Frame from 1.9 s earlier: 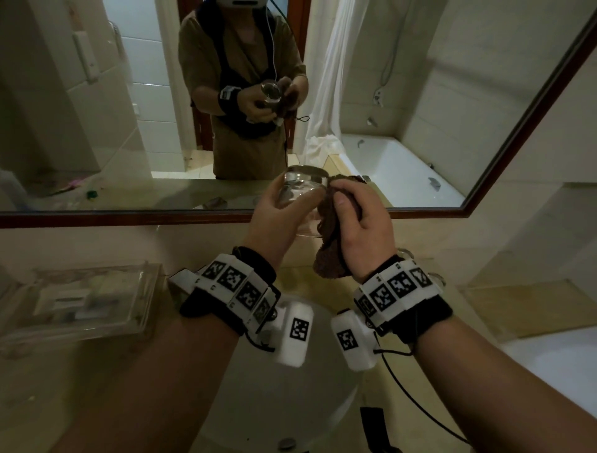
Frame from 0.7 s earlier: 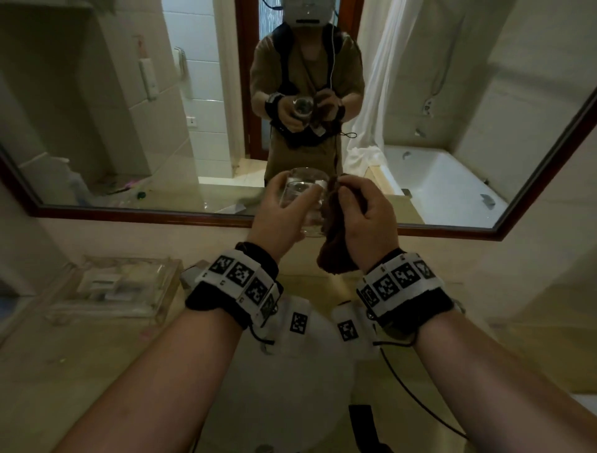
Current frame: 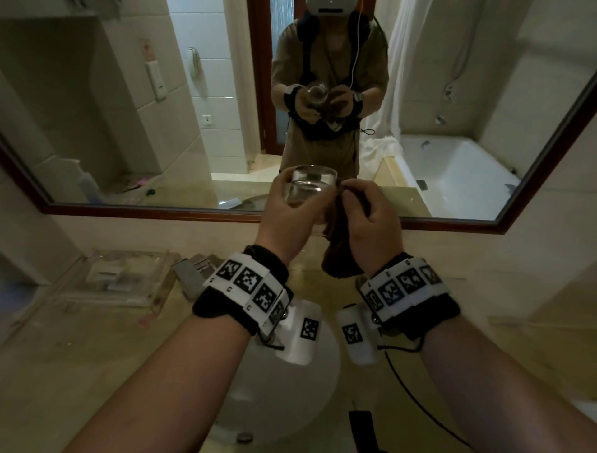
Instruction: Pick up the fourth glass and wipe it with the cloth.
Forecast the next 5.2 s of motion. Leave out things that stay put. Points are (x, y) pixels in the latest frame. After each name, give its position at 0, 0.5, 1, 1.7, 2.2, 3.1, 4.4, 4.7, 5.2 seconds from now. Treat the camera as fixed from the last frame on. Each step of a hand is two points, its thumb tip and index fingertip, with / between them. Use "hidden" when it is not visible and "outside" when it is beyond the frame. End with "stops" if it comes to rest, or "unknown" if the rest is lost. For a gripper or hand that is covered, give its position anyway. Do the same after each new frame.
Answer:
clear drinking glass: (312, 191) (246, 195) (227, 202) (220, 204) (213, 198) (214, 195) (216, 192) (230, 197) (231, 193)
dark brown cloth: (338, 232) (269, 228) (250, 230) (241, 236) (233, 228) (244, 227) (236, 221) (249, 226) (255, 227)
left hand: (339, 186)/(315, 169) (248, 183)/(245, 171) (220, 180)/(234, 174) (223, 190)/(226, 187) (216, 189)/(221, 179) (214, 189)/(216, 172) (219, 185)/(220, 170) (227, 187)/(228, 178) (227, 188)/(239, 173)
right hand: (345, 190)/(339, 184) (273, 190)/(266, 183) (256, 194)/(247, 191) (248, 200)/(239, 196) (241, 193)/(230, 188) (250, 189)/(240, 187) (244, 183)/(234, 179) (259, 190)/(245, 186) (264, 187)/(254, 183)

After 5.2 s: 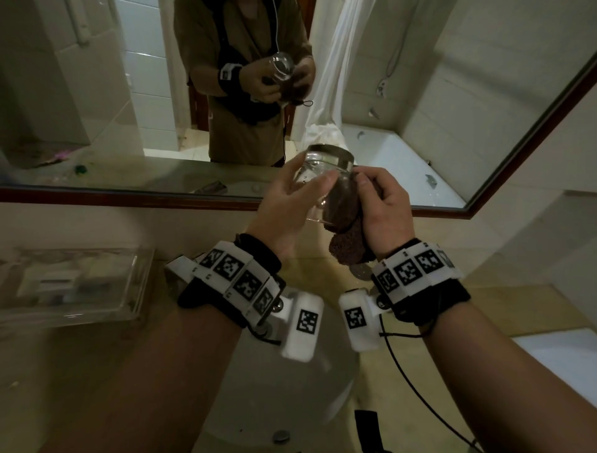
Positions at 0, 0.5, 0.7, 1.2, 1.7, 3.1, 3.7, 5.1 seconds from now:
clear drinking glass: (326, 182) (317, 181) (323, 184) (335, 180) (321, 179) (317, 175) (300, 171) (375, 171)
dark brown cloth: (346, 219) (344, 214) (343, 219) (353, 218) (356, 212) (341, 214) (333, 207) (398, 207)
left hand: (335, 177)/(328, 160) (328, 169)/(303, 160) (331, 171)/(316, 165) (341, 170)/(321, 162) (342, 173)/(307, 160) (333, 169)/(316, 151) (318, 177)/(302, 163) (406, 164)/(360, 134)
right hand: (358, 176)/(348, 171) (356, 173)/(347, 168) (355, 180)/(346, 176) (365, 174)/(356, 171) (369, 169)/(358, 162) (350, 165)/(340, 164) (343, 159)/(334, 156) (409, 158)/(400, 149)

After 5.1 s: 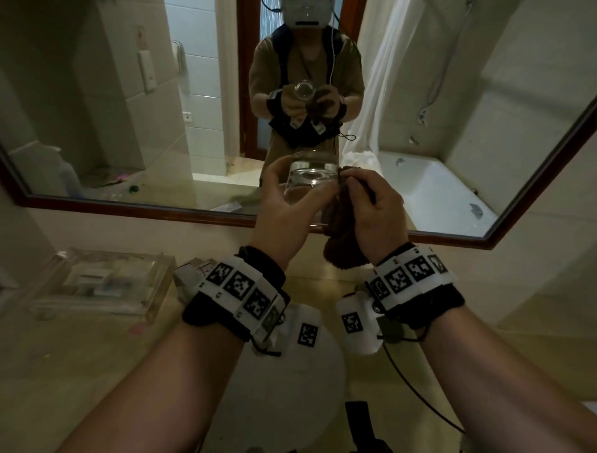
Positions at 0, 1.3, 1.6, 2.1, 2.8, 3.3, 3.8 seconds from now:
clear drinking glass: (312, 190) (260, 207) (259, 217) (264, 216) (262, 214) (271, 218) (270, 208)
dark brown cloth: (342, 224) (286, 235) (281, 246) (287, 241) (286, 237) (289, 231) (280, 218)
left hand: (334, 183)/(301, 158) (272, 197)/(262, 200) (263, 206)/(256, 209) (266, 212)/(259, 196) (267, 210)/(252, 191) (272, 214)/(263, 193) (262, 183)/(269, 188)
right hand: (351, 179)/(340, 171) (278, 218)/(289, 207) (267, 230)/(279, 212) (280, 228)/(289, 214) (284, 219)/(289, 214) (260, 248)/(301, 186) (257, 236)/(282, 182)

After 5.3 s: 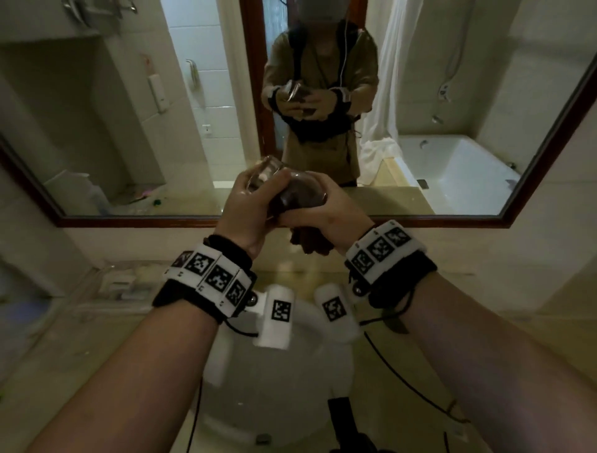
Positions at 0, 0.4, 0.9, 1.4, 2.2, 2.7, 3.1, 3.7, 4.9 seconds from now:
clear drinking glass: (289, 186) (267, 191) (227, 179) (187, 174) (198, 167) (220, 167) (222, 159) (221, 149) (226, 140)
dark brown cloth: (305, 199) (280, 203) (237, 192) (193, 186) (209, 179) (235, 178) (236, 169) (231, 162) (248, 181)
left hand: (285, 170)/(273, 166) (263, 170)/(247, 174) (216, 160)/(210, 151) (173, 144)/(184, 149) (186, 144)/(194, 141) (214, 144)/(214, 139) (220, 131)/(232, 140) (217, 114)/(228, 128) (225, 120)/(222, 103)
right hand: (279, 220)/(294, 181) (255, 227)/(278, 171) (208, 217)/(247, 155) (172, 203)/(203, 139) (180, 203)/(216, 143) (203, 201)/(238, 143) (220, 188)/(238, 118) (205, 183)/(240, 108) (211, 162)/(225, 137)

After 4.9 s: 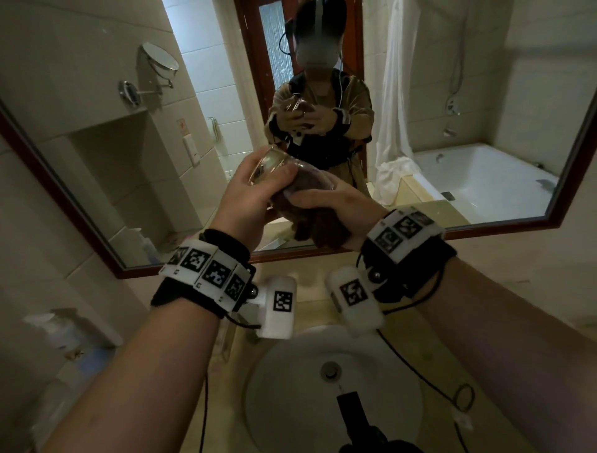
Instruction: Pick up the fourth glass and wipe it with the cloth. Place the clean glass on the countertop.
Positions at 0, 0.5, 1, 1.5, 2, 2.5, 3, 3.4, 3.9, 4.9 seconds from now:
clear drinking glass: (289, 180) (295, 168) (291, 180) (287, 177) (282, 177) (284, 178) (289, 181) (303, 192) (324, 219) (449, 290)
dark brown cloth: (312, 213) (310, 182) (302, 189) (298, 185) (293, 186) (295, 185) (299, 189) (324, 215) (390, 232) (519, 308)
left hand: (290, 164)/(283, 151) (291, 148)/(284, 148) (287, 153)/(284, 157) (283, 152)/(294, 161) (282, 153)/(293, 159) (279, 151)/(294, 158) (285, 153)/(302, 166) (299, 171)/(297, 179) (325, 200)/(312, 206) (463, 283)/(431, 274)
right hand: (285, 200)/(286, 178) (284, 196)/(308, 154) (280, 212)/(310, 142) (282, 206)/(301, 140) (278, 206)/(296, 140) (280, 207)/(294, 140) (285, 208)/(297, 145) (302, 210)/(293, 186) (381, 224)/(380, 209) (510, 298)/(516, 285)

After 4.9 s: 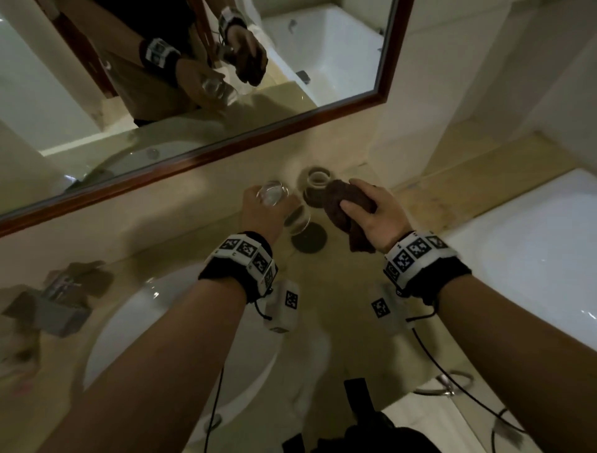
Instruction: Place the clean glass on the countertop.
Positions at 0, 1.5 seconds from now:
clear drinking glass: (284, 205) (309, 225)
dark brown cloth: (348, 209) (363, 254)
left hand: (294, 194)/(264, 189) (324, 227)/(296, 210)
right hand: (338, 202)/(346, 183) (358, 250)/(359, 235)

